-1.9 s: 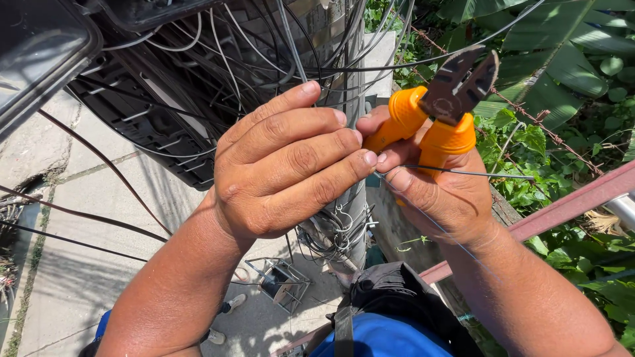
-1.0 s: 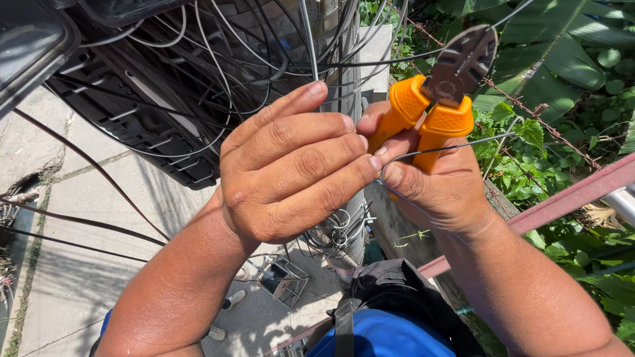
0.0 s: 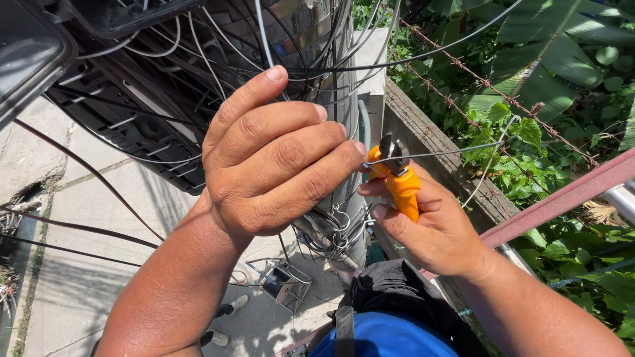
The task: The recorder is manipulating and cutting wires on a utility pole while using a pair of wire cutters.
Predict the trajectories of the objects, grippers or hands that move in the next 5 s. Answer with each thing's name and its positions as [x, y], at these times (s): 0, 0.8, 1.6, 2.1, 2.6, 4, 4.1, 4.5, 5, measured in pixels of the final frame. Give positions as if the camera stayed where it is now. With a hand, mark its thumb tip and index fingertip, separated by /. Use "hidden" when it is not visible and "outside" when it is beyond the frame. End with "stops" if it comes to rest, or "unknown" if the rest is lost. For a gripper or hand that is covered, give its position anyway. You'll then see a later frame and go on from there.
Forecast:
orange-handled wire cutters: [396, 176] [395, 202] [401, 196] [405, 201] [407, 203] [381, 228] [380, 228] [385, 200] [402, 173]
light grey fiber cable: [270, 60] [271, 64] [256, 73] [261, 86] [257, 90] outside [163, 9] [223, 38] [227, 48]
left hand: [337, 150]/[363, 145] [351, 165]/[374, 159] [354, 180]/[377, 167] [345, 187]/[368, 170] [341, 190]/[369, 172] [262, 85]/[248, 72] [269, 104]/[272, 97] [279, 118]/[288, 122] [275, 127]/[281, 129]
right hand: [382, 211]/[370, 169] [381, 225]/[368, 201] [378, 221]/[372, 211] [382, 226]/[379, 216] [392, 230]/[385, 226] [381, 256]/[368, 229] [379, 255]/[366, 234] [372, 225]/[365, 209] [390, 197]/[380, 179]

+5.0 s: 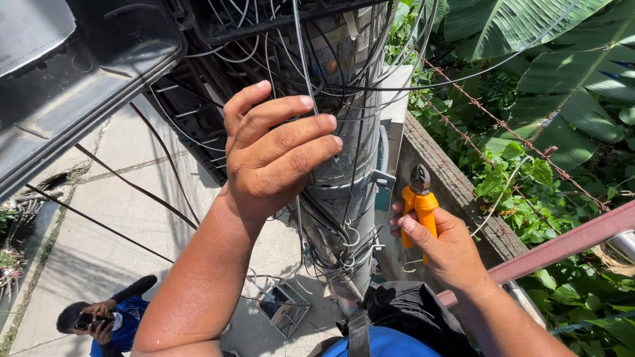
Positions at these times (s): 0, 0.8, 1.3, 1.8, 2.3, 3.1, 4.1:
orange-handled wire cutters: [420, 204] [417, 216] [415, 218] [418, 220] [413, 223] [408, 226] [398, 231]
light grey fiber cable: [308, 79] [314, 82] [282, 69] [246, 58] [251, 63] [250, 68] [231, 80]
left hand: [331, 142]/[336, 144] [333, 144]/[335, 148] [282, 122]/[270, 107] [215, 91]/[212, 76] [229, 95]/[220, 82] [239, 102]/[224, 89] [221, 118]/[207, 103]
right hand: [408, 224]/[399, 208] [405, 237]/[395, 222] [402, 239]/[392, 224] [409, 239]/[398, 220] [406, 242]/[395, 226] [400, 244]/[390, 230] [390, 252]/[380, 236]

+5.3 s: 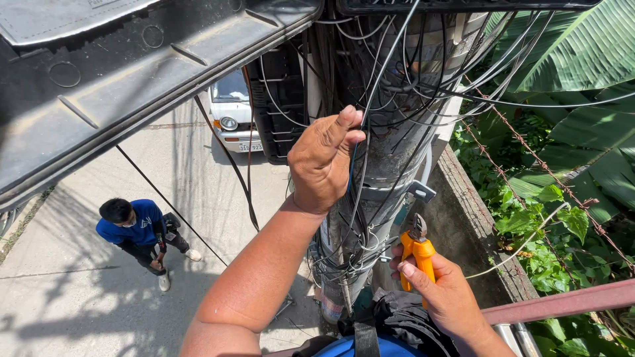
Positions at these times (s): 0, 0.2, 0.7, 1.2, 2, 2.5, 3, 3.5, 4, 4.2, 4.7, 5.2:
orange-handled wire cutters: [417, 249] [414, 251] [403, 253] [399, 249] [405, 253] [403, 256] [401, 256] [398, 257] [393, 259] stops
light grey fiber cable: [373, 87] [354, 118] stops
left hand: [360, 140]/[359, 120] [336, 185]/[322, 160] [331, 231]/[332, 217] [350, 244]/[352, 233] [301, 171]/[298, 159] [306, 169]/[306, 156] [334, 207]/[339, 200] [331, 226]/[351, 207] [349, 231]/[354, 214] [340, 229]/[340, 206] [313, 210]/[307, 190] [290, 149]/[251, 131]
right hand: [406, 267]/[395, 250] [404, 269]/[393, 255] [397, 272]/[386, 261] [395, 269]/[384, 257] [399, 270]/[388, 257] [396, 272]/[383, 261] [394, 273]/[383, 260] [391, 272]/[380, 262] [387, 274]/[374, 265] stops

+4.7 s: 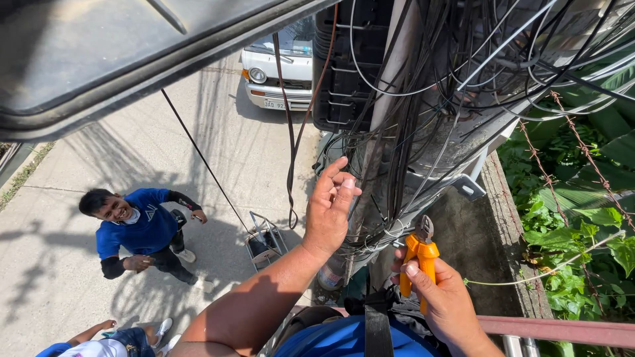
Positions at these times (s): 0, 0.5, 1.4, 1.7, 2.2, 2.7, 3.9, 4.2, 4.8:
orange-handled wire cutters: [421, 250] [420, 253] [418, 255] [421, 255] [416, 254] [415, 253] [420, 261] [419, 258] [421, 267]
left hand: [351, 184]/[348, 163] [340, 115]/[303, 87] [356, 121]/[310, 75] [353, 122]/[305, 71] [367, 120]/[317, 66] [360, 118]/[311, 64] [346, 256]/[347, 253] [320, 270]/[317, 270] [319, 286]/[316, 290]
right hand: [412, 267]/[398, 254] [412, 268]/[400, 254] [412, 270]/[399, 257] [413, 270]/[401, 257] [411, 272]/[403, 271] [409, 269]/[397, 257] [412, 276]/[398, 263] [410, 275]/[396, 261] [412, 280]/[398, 268]

